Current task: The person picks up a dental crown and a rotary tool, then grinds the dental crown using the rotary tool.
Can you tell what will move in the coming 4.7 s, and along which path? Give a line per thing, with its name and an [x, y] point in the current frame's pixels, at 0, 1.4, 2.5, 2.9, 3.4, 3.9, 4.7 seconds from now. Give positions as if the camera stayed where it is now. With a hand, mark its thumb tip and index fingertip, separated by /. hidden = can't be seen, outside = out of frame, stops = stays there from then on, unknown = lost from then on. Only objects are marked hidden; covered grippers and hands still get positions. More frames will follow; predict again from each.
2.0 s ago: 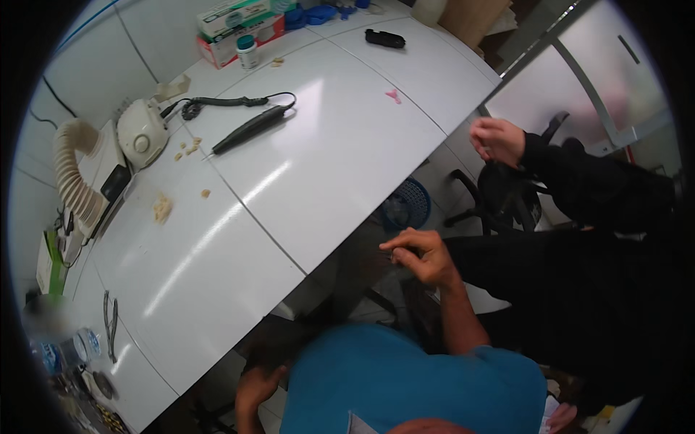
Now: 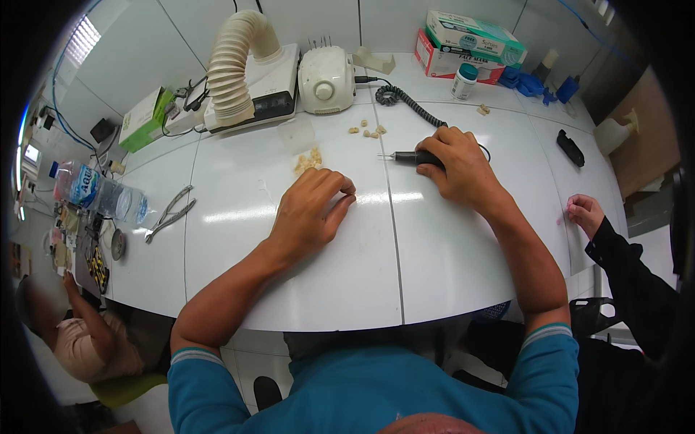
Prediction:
black rotary tool handpiece: [426, 158] [414, 187] [407, 198] [407, 195] [404, 199] stops
left hand: [345, 201]/[348, 191] [358, 208]/[351, 193] [361, 214]/[356, 198] [361, 212]/[355, 197] [361, 213]/[354, 199] [364, 217]/[353, 202] [365, 217]/[357, 206]
right hand: [422, 168]/[422, 152] [401, 198]/[426, 191] [391, 210]/[418, 201] [393, 206]/[418, 198] [391, 213]/[417, 202] stops

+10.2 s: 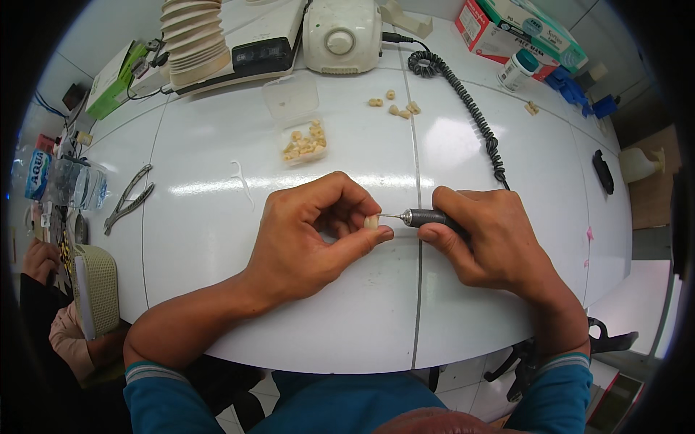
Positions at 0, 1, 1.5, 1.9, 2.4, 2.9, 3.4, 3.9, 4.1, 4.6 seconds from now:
left hand: [382, 239]/[369, 215] [377, 238]/[366, 217] [380, 239]/[367, 219] [380, 234]/[376, 211] [371, 225]/[381, 199] [375, 227]/[374, 201] [374, 229]/[371, 206] [372, 230]/[369, 210] stops

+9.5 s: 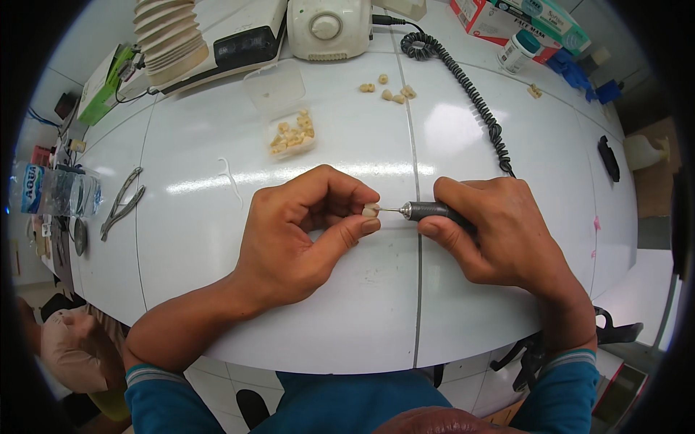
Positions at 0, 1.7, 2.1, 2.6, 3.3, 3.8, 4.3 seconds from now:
left hand: [363, 227]/[365, 204] [367, 226]/[363, 205] [365, 230]/[361, 210] [368, 226]/[358, 211] [364, 220]/[362, 203] [365, 212]/[367, 192] [365, 214]/[366, 199]

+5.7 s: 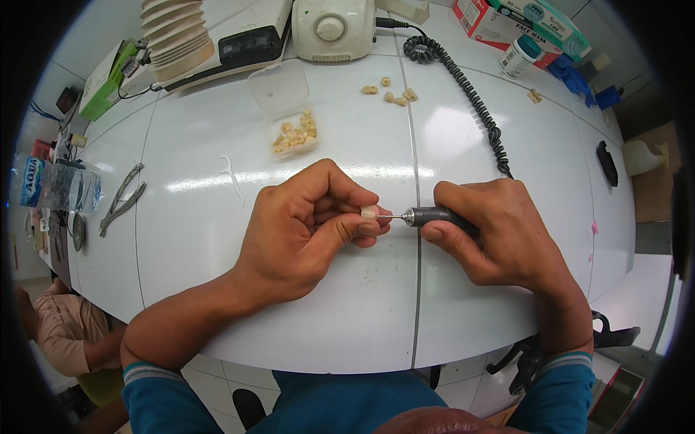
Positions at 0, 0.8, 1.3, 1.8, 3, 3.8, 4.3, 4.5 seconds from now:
black rotary tool handpiece: [439, 218] [437, 215] [435, 217] [437, 216] [437, 215] [456, 197] [446, 204] [434, 200]
small ivory dental crown: [369, 213] [369, 214] [370, 217] [368, 212] [368, 212] [368, 205] [367, 200] [354, 205]
left hand: [365, 217]/[364, 204] [365, 219]/[367, 204] [363, 220]/[369, 206] [364, 217]/[366, 203] [364, 218]/[366, 204] [366, 212]/[378, 188] [369, 213]/[367, 190] [362, 217]/[355, 200]
right hand: [423, 231]/[459, 227] [424, 227]/[458, 222] [422, 229]/[456, 222] [423, 228]/[457, 223] [422, 228]/[457, 222] [432, 209]/[468, 209] [427, 219]/[462, 212] [422, 212]/[454, 208]

